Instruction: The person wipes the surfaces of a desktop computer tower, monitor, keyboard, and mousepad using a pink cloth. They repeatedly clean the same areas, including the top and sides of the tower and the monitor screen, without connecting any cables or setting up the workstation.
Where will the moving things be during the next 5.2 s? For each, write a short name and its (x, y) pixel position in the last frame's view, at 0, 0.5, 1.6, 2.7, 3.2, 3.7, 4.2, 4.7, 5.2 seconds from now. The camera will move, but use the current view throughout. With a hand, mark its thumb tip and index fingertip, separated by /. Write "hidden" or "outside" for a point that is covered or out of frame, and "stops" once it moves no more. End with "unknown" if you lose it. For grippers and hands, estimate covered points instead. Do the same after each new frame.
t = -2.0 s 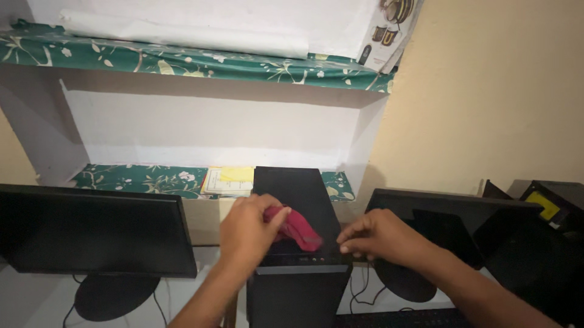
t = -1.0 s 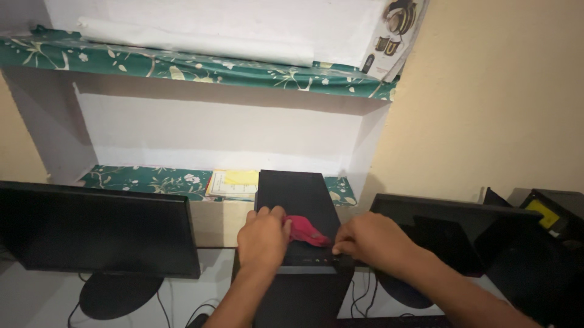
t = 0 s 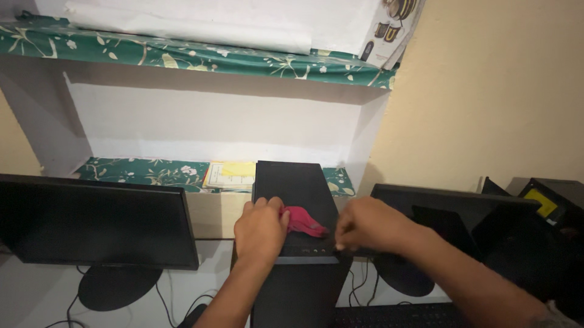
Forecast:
pink cloth: (302, 221) (303, 222) (304, 222) (306, 219) (308, 215) (428, 212) (369, 190) (387, 217) (386, 216)
black monitor with round base: (452, 228) (452, 228) (452, 228) (452, 228) (452, 228) (452, 228) (452, 228) (434, 221) (429, 223)
left hand: (287, 213)/(279, 212) (288, 213)/(280, 211) (293, 214)/(285, 212) (293, 212)/(285, 209) (296, 210)/(288, 204) (426, 194)/(417, 186) (399, 187)/(409, 171) (382, 202)/(383, 191) (380, 205)/(382, 191)
right hand: (341, 246)/(342, 247) (351, 246)/(328, 231) (350, 252)/(323, 244) (350, 253)/(334, 235) (460, 212)/(440, 194) (535, 197)/(531, 165) (496, 213)/(494, 185) (489, 207)/(483, 193) (487, 207)/(484, 195)

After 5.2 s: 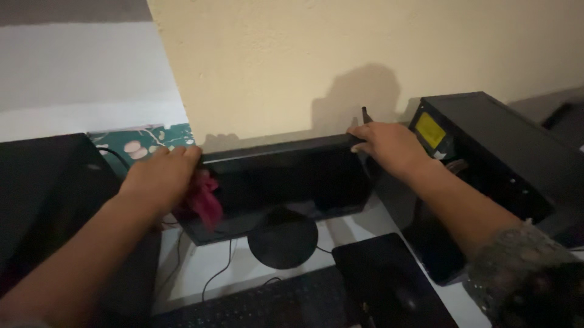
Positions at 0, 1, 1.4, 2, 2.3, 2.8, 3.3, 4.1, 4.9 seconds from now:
pink cloth: (203, 197) (96, 250) outside hidden hidden hidden hidden hidden outside
left hand: (188, 184)/(192, 159) (23, 250)/(103, 169) outside unknown
right hand: (355, 149)/(352, 130) (353, 149)/(360, 79) (402, 209)/(387, 112) unknown

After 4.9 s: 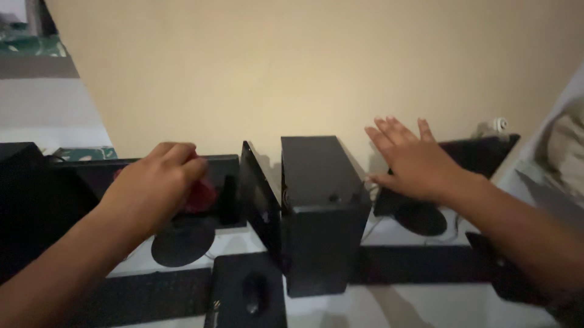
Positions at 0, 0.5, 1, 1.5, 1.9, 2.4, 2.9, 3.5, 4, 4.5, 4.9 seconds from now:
pink cloth: (199, 193) (282, 179) (326, 174) (316, 144) (310, 148) (321, 168) (347, 174) (320, 162) (292, 148) (294, 173) (305, 182)
left hand: (186, 191)/(202, 164) (269, 178)/(275, 156) (352, 181)/(351, 180) (337, 148)/(332, 138) (338, 148)/(332, 139) (345, 181)/(346, 168) (354, 186)/(354, 173) (333, 158)/(329, 151) (294, 147)/(287, 146) (296, 176)/(287, 167) (305, 186)/(295, 176)
right hand: (370, 178)/(368, 127) (369, 172)/(362, 141) (349, 169)/(350, 162) (348, 162)/(350, 152) (343, 161)/(345, 152) (344, 158)/(349, 144) (339, 157)/(343, 147) (339, 161)/(344, 149) (338, 166)/(334, 146) (332, 162)/(326, 143) (328, 160)/(322, 142)

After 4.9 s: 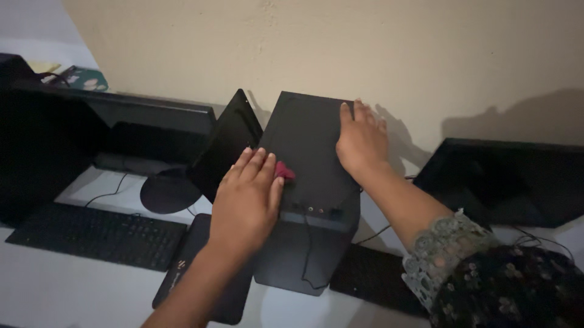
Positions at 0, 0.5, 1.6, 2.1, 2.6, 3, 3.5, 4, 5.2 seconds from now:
pink cloth: (281, 170) (278, 168) (196, 200) (208, 261) (207, 225) (242, 240) (228, 276) (244, 256) (242, 253)
left hand: (278, 178)/(269, 156) (288, 177)/(273, 153) (210, 206)/(193, 195) (208, 263)/(211, 255) (229, 224)/(206, 234) (267, 241)/(231, 245) (229, 270)/(223, 267) (188, 218)/(211, 218) (219, 193)/(240, 201)
right hand: (348, 135)/(346, 103) (308, 138)/(305, 118) (286, 118)/(295, 100) (274, 114)/(284, 97) (277, 112)/(286, 96) (277, 112)/(287, 97) (281, 114)/(289, 99) (277, 112)/(286, 96) (289, 119)/(296, 100)

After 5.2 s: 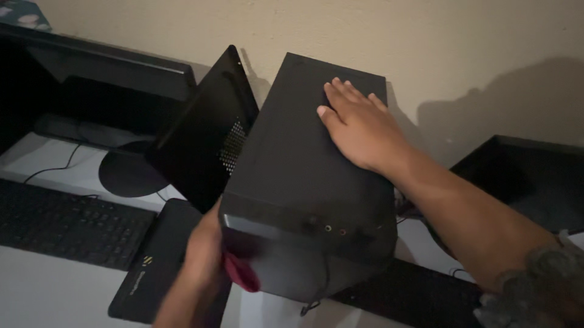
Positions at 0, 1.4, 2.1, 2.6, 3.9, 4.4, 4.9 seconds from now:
pink cloth: (241, 272) outside (402, 185) (383, 103) (366, 208) (366, 202) (359, 250)
right hand: (323, 109)/(331, 83) (471, 184)/(431, 60) (414, 192)/(386, 185) (396, 99)/(361, 110) (378, 197)/(353, 188) (372, 197)/(340, 194) (368, 235)/(338, 233)

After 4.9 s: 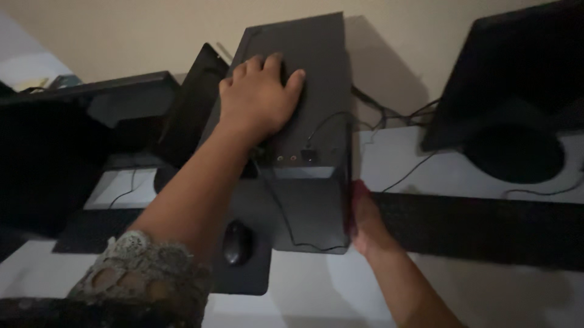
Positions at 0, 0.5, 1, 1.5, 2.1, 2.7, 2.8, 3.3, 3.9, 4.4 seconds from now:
pink cloth: (356, 196) (401, 143) (462, 68) (317, 78) (321, 79) (316, 77) (318, 76) (318, 74) (400, 49) (466, 164)
black USB cable: (257, 158) (257, 158) (257, 158) (295, 161) (285, 176) (277, 175) (278, 176) (275, 155) (364, 161) (407, 128)
left hand: (299, 74)/(274, 54) (324, 65)/(300, 45) (326, 129)/(312, 105) (291, 167)/(286, 156) (276, 164)/(271, 161) (266, 168)/(266, 164) (265, 168)/(267, 162) (256, 153)/(260, 142) (338, 196)/(348, 152) (445, 130)/(452, 91)
right hand: (358, 180)/(335, 185) (412, 119)/(393, 113) (498, 20)/(466, 5) (327, 65)/(311, 36) (294, 99)/(292, 74) (293, 100)/(288, 76) (293, 100)/(290, 76) (290, 101)/(286, 79) (434, 17)/outside (457, 151)/(425, 122)

